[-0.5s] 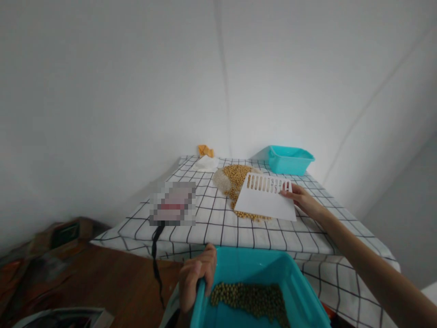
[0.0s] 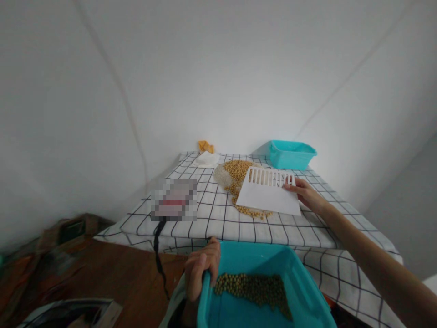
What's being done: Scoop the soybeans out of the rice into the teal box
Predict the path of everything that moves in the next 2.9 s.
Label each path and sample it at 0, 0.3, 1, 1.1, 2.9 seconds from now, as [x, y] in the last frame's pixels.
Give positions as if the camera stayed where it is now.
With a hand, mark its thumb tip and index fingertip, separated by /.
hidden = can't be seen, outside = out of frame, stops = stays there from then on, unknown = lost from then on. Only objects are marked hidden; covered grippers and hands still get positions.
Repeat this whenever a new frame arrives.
white slotted plastic scraper: [269, 190] [280, 191] [270, 210] [264, 208] [256, 184]
teal box containing soybeans: [258, 291] [260, 294] [257, 290] [258, 290] [239, 296]
left hand: [203, 253]/[210, 289] [204, 252]/[210, 288] [205, 253]/[212, 289] [206, 252]/[213, 289] [188, 251]/[187, 287]
right hand: [283, 187]/[280, 186] [291, 177]/[292, 183] [286, 209]/[281, 203] [280, 207]/[275, 201] [271, 180]/[267, 176]

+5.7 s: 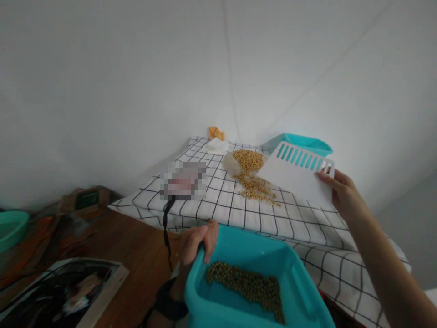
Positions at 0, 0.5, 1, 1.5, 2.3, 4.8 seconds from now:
white slotted plastic scraper: [299, 173] [296, 182] [264, 180] [267, 186] [294, 195] [301, 199]
right hand: [315, 174]/[312, 171] [312, 180]/[308, 175] [279, 178]/[278, 178] [285, 186]/[283, 184] [313, 193]/[308, 188] [317, 196]/[317, 196]

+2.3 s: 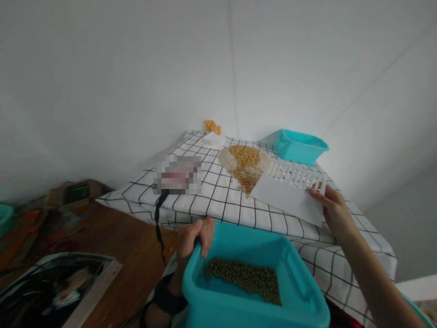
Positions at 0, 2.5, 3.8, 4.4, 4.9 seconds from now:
white slotted plastic scraper: [290, 191] [296, 195] [304, 198] [295, 200] [294, 200]
teal box containing soybeans: [250, 277] [253, 271] [253, 271] [260, 279] [261, 284]
left hand: [199, 220]/[199, 258] [211, 227]/[210, 264] [205, 232]/[206, 264] [212, 235]/[209, 269] [214, 236]/[211, 271]
right hand: [308, 189]/[304, 184] [312, 192]/[312, 192] [317, 193]/[318, 193] [311, 194]/[312, 196] [311, 195]/[311, 196]

